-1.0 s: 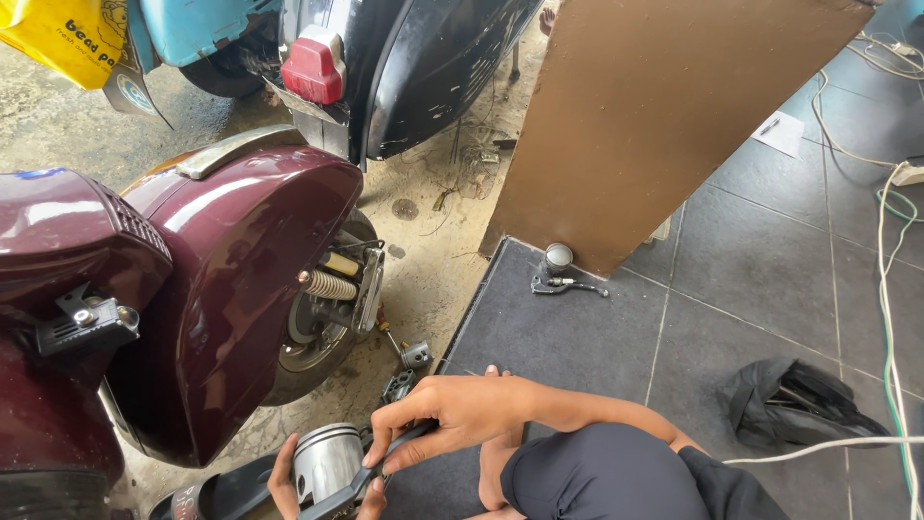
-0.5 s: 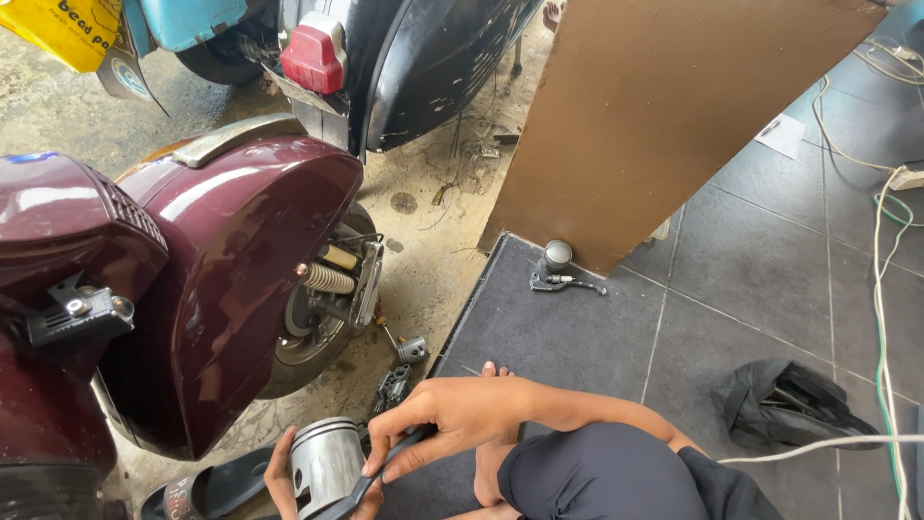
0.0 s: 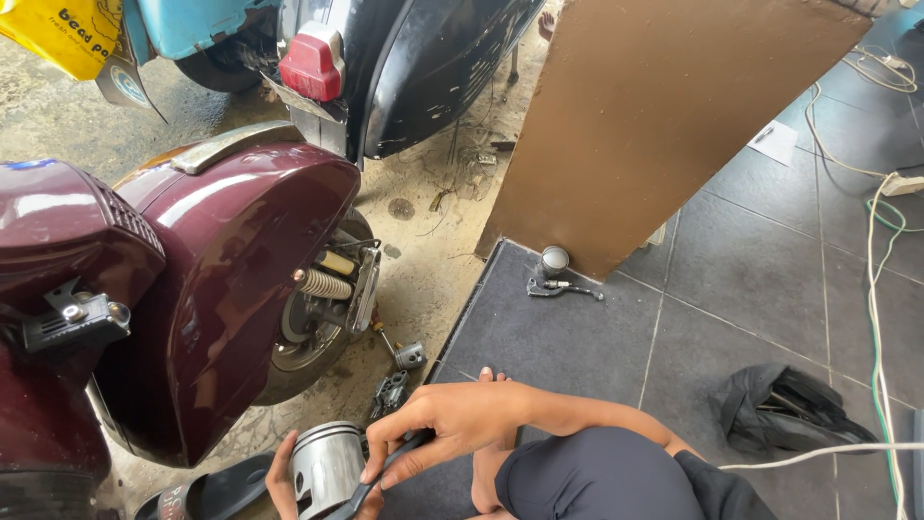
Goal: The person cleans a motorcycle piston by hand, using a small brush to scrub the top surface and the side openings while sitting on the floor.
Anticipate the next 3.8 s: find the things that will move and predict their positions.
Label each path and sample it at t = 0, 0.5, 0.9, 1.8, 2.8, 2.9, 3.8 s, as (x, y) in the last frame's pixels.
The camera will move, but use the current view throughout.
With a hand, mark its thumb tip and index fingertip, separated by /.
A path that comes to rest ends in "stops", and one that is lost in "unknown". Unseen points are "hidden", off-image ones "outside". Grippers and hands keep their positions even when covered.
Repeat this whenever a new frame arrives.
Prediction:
right hand: (394, 484)/(370, 480) (393, 482)/(369, 482) (390, 477)/(363, 474) (391, 475)/(364, 476) (392, 475)/(368, 475) (392, 475)/(369, 474) (392, 465)/(365, 463)

